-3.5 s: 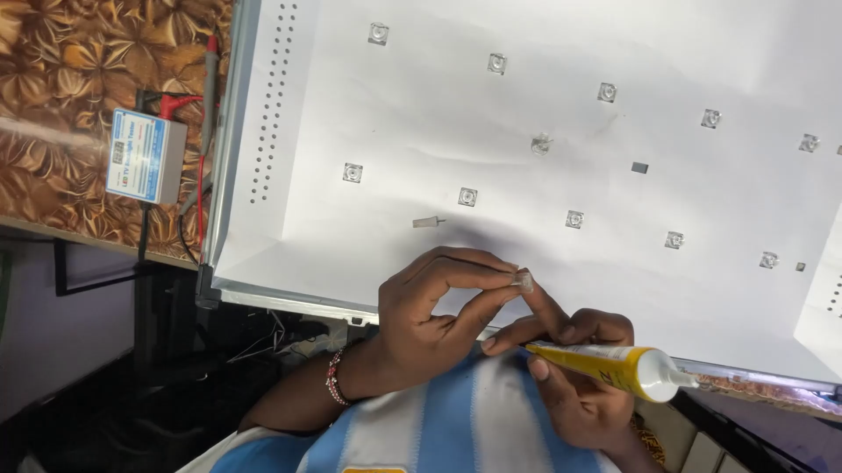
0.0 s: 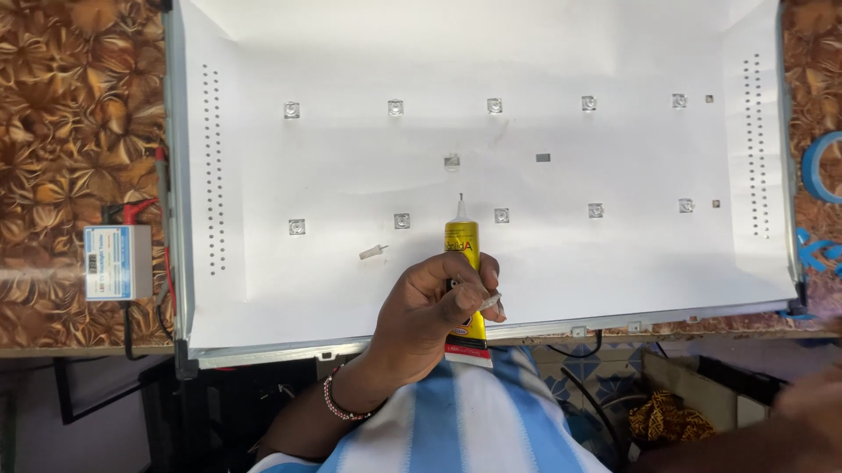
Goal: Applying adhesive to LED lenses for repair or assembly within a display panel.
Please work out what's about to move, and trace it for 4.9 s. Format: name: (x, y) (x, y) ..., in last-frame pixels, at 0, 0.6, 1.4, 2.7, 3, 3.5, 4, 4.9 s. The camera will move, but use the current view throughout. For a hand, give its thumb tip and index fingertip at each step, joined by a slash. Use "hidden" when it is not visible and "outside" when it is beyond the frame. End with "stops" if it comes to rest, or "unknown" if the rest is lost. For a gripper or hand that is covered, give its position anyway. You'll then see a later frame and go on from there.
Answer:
yellow adhesive tube: (463, 269) (444, 273) (469, 286) (466, 291) (460, 284) (430, 263) (447, 269) (467, 269)
small clear plastic piece: (488, 302) (470, 312) (472, 362) (466, 377) (468, 355) (463, 336) (474, 345) (477, 340)
small thin metal blade: hidden (492, 294) (490, 344) (495, 364) (492, 335) (497, 326) (510, 325) (507, 317)
left hand: (474, 296)/(480, 301) (445, 292)/(478, 309) (473, 338)/(479, 380) (461, 349)/(441, 385) (469, 331)/(469, 379) (444, 309)/(452, 348) (462, 317)/(466, 345) (470, 311)/(494, 343)

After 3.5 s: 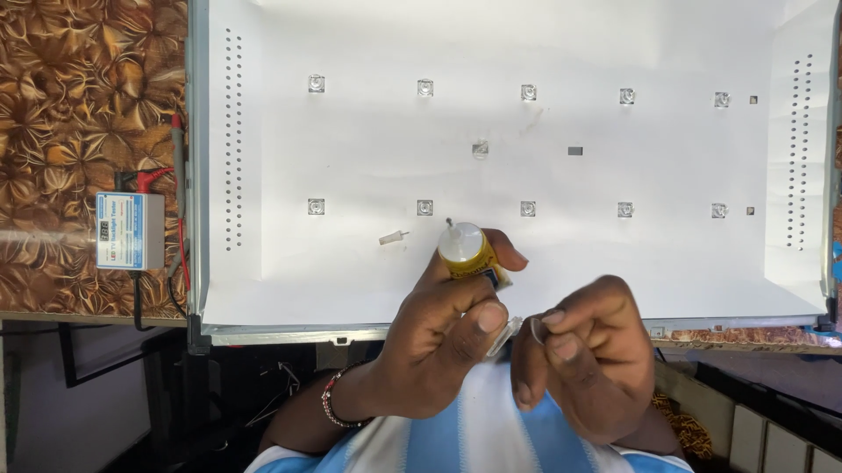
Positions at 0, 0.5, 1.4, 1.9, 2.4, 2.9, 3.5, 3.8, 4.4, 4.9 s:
yellow adhesive tube: (472, 259) (489, 266) (510, 267) (505, 266) (511, 269) (500, 275) (511, 277) (509, 272) (498, 274) (509, 285)
small clear plastic piece: (504, 338) (516, 348) (518, 344) (521, 341) (508, 346) (514, 360) (512, 357) (501, 359) (514, 363) (515, 371)
small thin metal blade: (537, 328) (544, 327) (544, 319) (536, 325) (535, 336) (533, 346) (521, 335) (526, 337) stops
left hand: (489, 309)/(487, 348) (506, 319)/(504, 347) (515, 313)/(534, 347) (511, 321)/(509, 367) (512, 330)/(526, 371) (510, 332)/(510, 356) (510, 334)/(519, 376) (513, 322)/(520, 370) (506, 334)/(497, 374) (510, 341)/(509, 384)
right hand: (560, 336)/(553, 327) (553, 351)/(559, 336) (557, 344)/(559, 334) (545, 344)/(540, 333) (536, 335)/(520, 335) (549, 360)/(552, 347) (543, 343)/(526, 336) (537, 341)/(527, 341) (558, 354)/(553, 340) (556, 348)/(537, 346)

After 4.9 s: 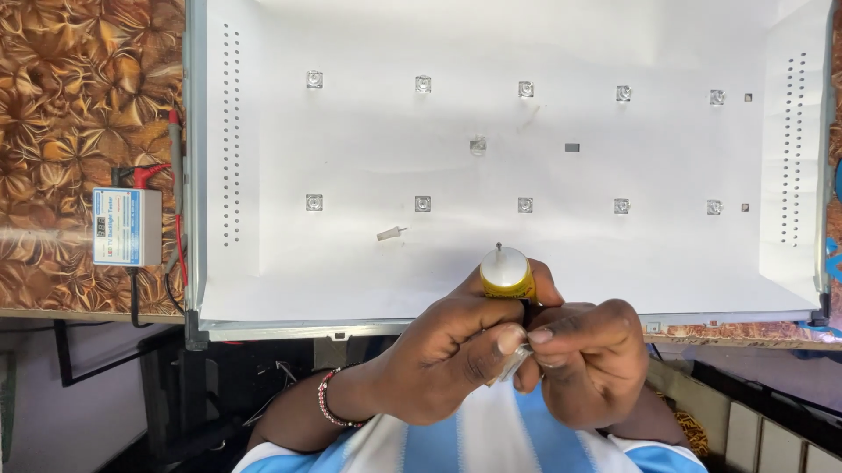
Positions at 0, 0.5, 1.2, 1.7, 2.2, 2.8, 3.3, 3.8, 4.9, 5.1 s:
yellow adhesive tube: (507, 279) (487, 270) (488, 256) (499, 256) (498, 258) (505, 262) (504, 267) (512, 274) (501, 263) (499, 261)
small clear plastic piece: (513, 364) (513, 350) (501, 325) (507, 329) (511, 339) (509, 340) (517, 348) (517, 353) (529, 343) (526, 340)
small thin metal blade: (530, 333) (525, 331) (526, 311) (522, 313) (528, 326) (515, 330) (533, 333) (523, 339) hidden hidden
left hand: (507, 333)/(507, 377) (498, 337)/(510, 357) (488, 304)/(485, 347) (498, 309)/(488, 357) (498, 317)/(485, 352) (503, 321)/(514, 364) (502, 327)/(497, 363) (509, 335)/(519, 376) (508, 331)/(513, 353) (508, 331)/(519, 352)
right hand: (553, 342)/(535, 340) (553, 345)/(539, 327) (549, 329)/(548, 307) (550, 322)/(537, 299) (553, 338)/(548, 319) (541, 329)/(523, 325) (556, 344)/(550, 329) (553, 341)/(530, 331) (561, 343)/(555, 329) (555, 339)/(548, 324)

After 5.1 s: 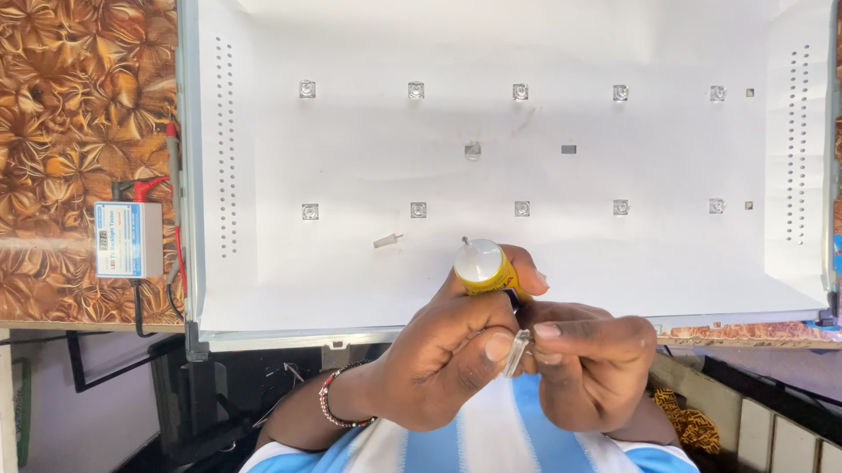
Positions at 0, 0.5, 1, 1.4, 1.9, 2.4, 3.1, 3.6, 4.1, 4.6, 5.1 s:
yellow adhesive tube: (488, 273) (491, 279) (526, 284) (649, 296) (654, 365) (516, 461) (433, 462) (458, 464) (462, 469) outside (459, 450)
small clear plastic piece: (516, 353) (530, 358) (561, 373) (689, 385) (672, 456) outside outside outside outside outside outside
small thin metal blade: hidden hidden (574, 353) (664, 364) (691, 445) hidden hidden hidden hidden hidden hidden
left hand: (496, 347)/(511, 365) (513, 349)/(523, 367) (542, 362)/(548, 379) (675, 365)/(655, 388) (667, 437)/(649, 459) outside outside outside outside outside outside
right hand: (548, 349)/(540, 335) (553, 345)/(541, 339) (590, 362)/(585, 346) (684, 374)/(675, 358) (716, 457)/(672, 429) outside outside outside outside outside outside

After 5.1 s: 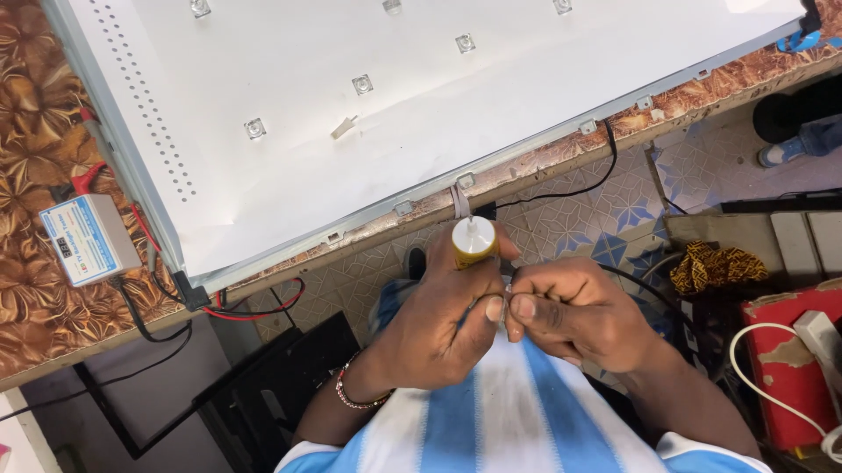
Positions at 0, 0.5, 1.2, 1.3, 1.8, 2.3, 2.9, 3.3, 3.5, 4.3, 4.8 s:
yellow adhesive tube: (475, 244) (474, 250) (523, 158) stops
small clear plastic piece: (507, 302) (484, 298) (462, 283) (456, 281) (492, 282) (467, 287) (459, 295) (454, 305) (456, 315) (470, 319) (472, 310)
small thin metal blade: hidden hidden (536, 170) (534, 181) (507, 286) (486, 304) (492, 302) (486, 300) (475, 306) (478, 300) (479, 296)
left hand: (494, 305)/(501, 315) (470, 287)/(499, 294) (452, 279)/(478, 292) (444, 280)/(468, 292) (488, 295)/(493, 295) (471, 305)/(471, 272) (449, 316)/(479, 289) (453, 326)/(466, 299) (452, 331)/(468, 308) (460, 334)/(472, 329) (468, 325)/(469, 318)
right hand: (518, 302)/(514, 336) (507, 308)/(488, 306) (535, 182)/(512, 179) (535, 192)/(514, 194) (511, 303)/(496, 268) (496, 314)/(481, 283) (510, 311)/(506, 300) (509, 313)/(494, 316) (495, 317)/(484, 330) (497, 329)/(480, 336) (495, 308)/(489, 335)

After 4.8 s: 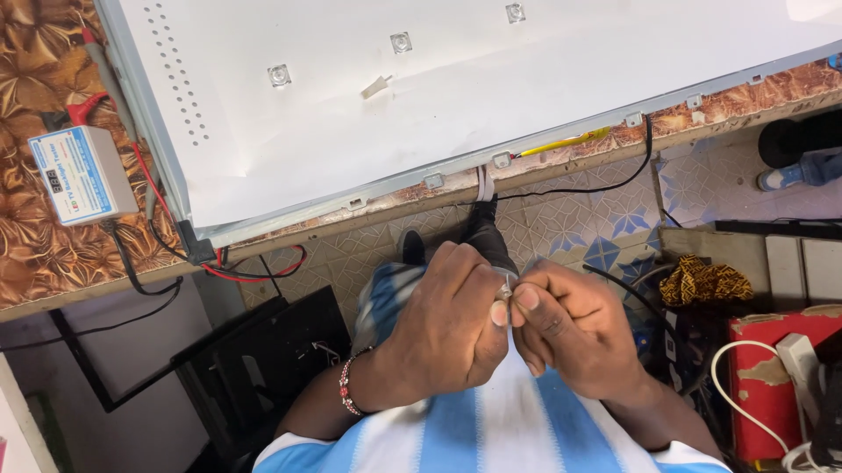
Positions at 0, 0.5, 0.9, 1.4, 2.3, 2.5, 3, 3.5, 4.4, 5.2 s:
small clear plastic piece: (503, 293) (507, 282) (490, 292) (481, 280) (501, 300) (506, 289) (497, 282) (500, 282) (509, 272) (495, 302)
small thin metal blade: (510, 280) (513, 272) (529, 291) (511, 278) (512, 292) (510, 275) (516, 282) (515, 277) hidden (517, 311)
left hand: (500, 308)/(495, 302) (506, 298)/(498, 289) (499, 306)/(502, 313) (468, 298)/(480, 300) (497, 313)/(493, 304) (502, 303)/(496, 292) (494, 306)/(498, 288) (501, 303)/(497, 288) (507, 288)/(494, 285) (491, 312)/(493, 319)
right hand: (527, 294)/(515, 322) (530, 280)/(521, 319) (542, 303)/(516, 304) (531, 308)/(511, 291) (527, 305)/(507, 322) (526, 294)/(508, 317) (536, 305)/(515, 304) (526, 304)/(509, 304) (520, 264)/(513, 296) (541, 317)/(530, 316)

